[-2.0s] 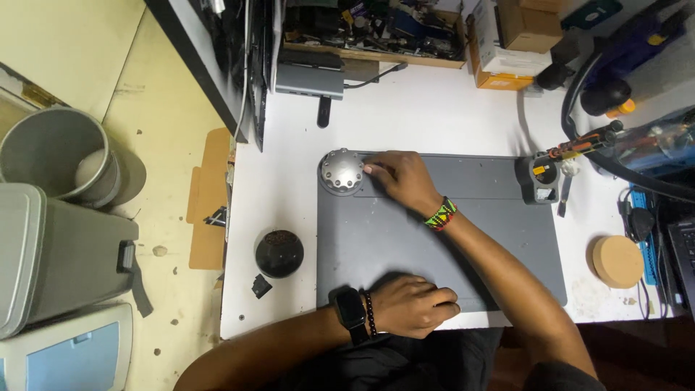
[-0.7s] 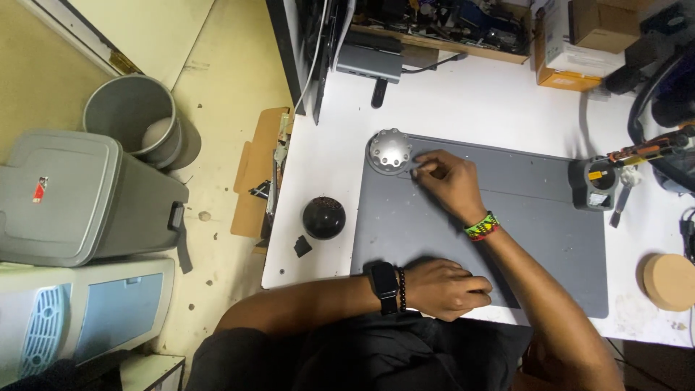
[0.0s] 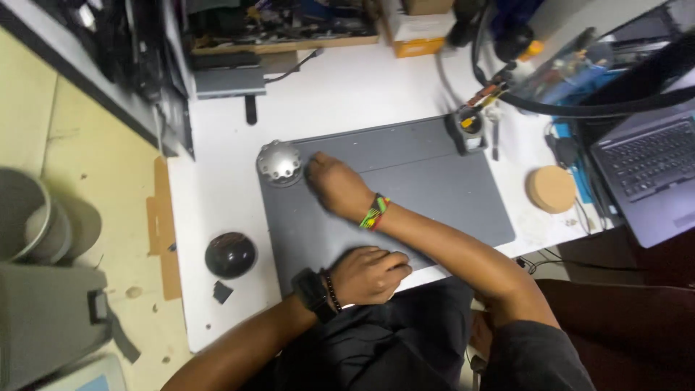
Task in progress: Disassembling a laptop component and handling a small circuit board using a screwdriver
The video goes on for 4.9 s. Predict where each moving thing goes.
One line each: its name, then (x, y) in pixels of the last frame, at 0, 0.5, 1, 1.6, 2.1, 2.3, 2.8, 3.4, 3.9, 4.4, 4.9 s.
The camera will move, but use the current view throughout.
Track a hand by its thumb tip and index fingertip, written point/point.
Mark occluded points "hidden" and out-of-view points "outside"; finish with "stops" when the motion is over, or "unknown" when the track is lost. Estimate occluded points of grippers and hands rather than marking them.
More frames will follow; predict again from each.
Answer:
round tan cork-colored case: (552, 189) (552, 189) (552, 189) (552, 189) (552, 189) (536, 187) (560, 186) (530, 196) (388, 237) (379, 211) outside
left hand: (401, 275)/(407, 273) (406, 281)/(412, 277) (404, 270)/(415, 268) (404, 267)/(414, 268) (405, 272)/(416, 270) (408, 276)/(416, 273) (405, 270)/(415, 271) (401, 275)/(417, 272) (404, 233)/(395, 197) (363, 201)/(391, 190) (400, 269)/(402, 249)
right hand: (314, 182)/(315, 178) (482, 130)/(480, 126) (475, 118)/(482, 123) (484, 124)/(501, 107) (510, 152)/(520, 137) (531, 182)/(573, 152) (552, 191)/(591, 169) (533, 199)/(561, 181) (390, 283)/(412, 216) (402, 233)/(383, 240) outside

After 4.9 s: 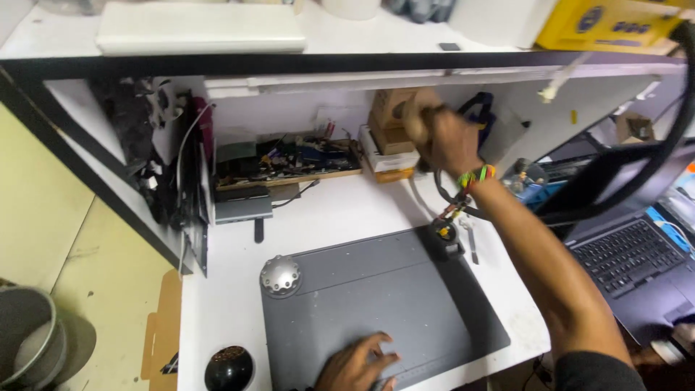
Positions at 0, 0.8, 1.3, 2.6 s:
left hand: (395, 378)/(395, 356) (384, 372)/(387, 364) (392, 369)/(396, 366) (384, 357)/(388, 353)
right hand: (417, 133)/(426, 114) (395, 93)/(417, 79) (537, 239)/(530, 240) (511, 253)/(509, 252)

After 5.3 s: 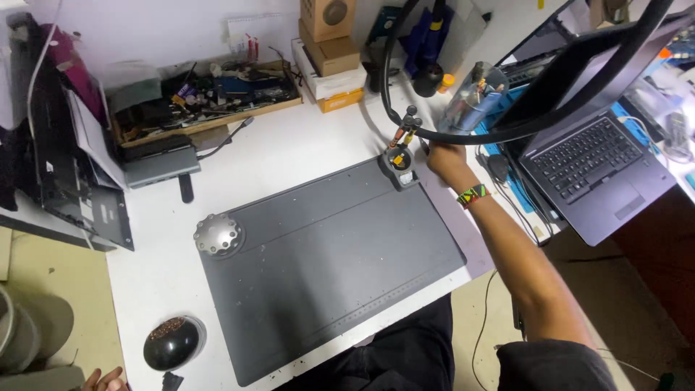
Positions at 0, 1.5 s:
flat metal tweezers: (426, 149) (439, 194)
left hand: (52, 370)/(74, 366) (122, 380)/(113, 373)
right hand: (435, 151)/(432, 159) (446, 220)/(442, 182)

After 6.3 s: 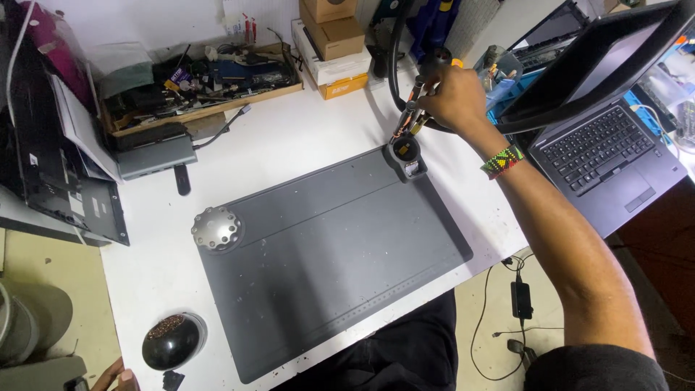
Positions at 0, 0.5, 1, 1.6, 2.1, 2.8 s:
glossy black domed container: (173, 341) (173, 341) (173, 341) (176, 336) (192, 337) (352, 296)
right hand: (420, 101)/(433, 93) (423, 108)/(431, 91) (423, 170)/(438, 147) (406, 229)/(406, 227) (395, 255)/(392, 251) (346, 340)/(346, 286)

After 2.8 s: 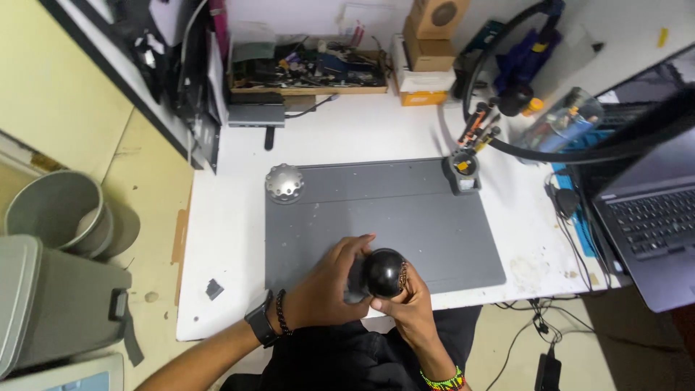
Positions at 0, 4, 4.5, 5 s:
clear plastic jar of tools: (563, 123) (550, 147) (584, 245) (665, 164)
right hand: (368, 304)/(381, 260) (530, 152)/(588, 139) (569, 246)/(611, 225) outside/(683, 161)

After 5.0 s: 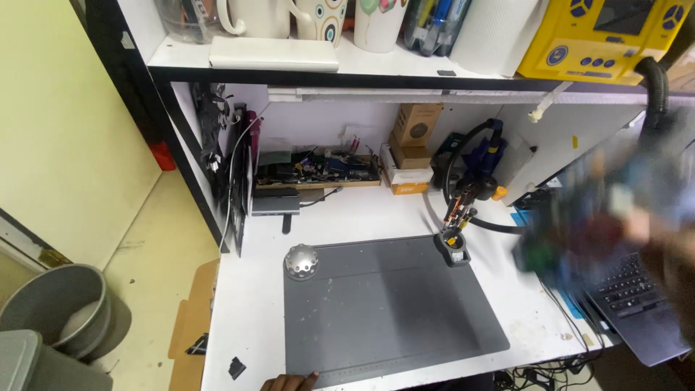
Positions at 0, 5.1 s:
small black plastic piece: (237, 368) outside
left hand: (319, 389)/(315, 372) outside/(106, 364)

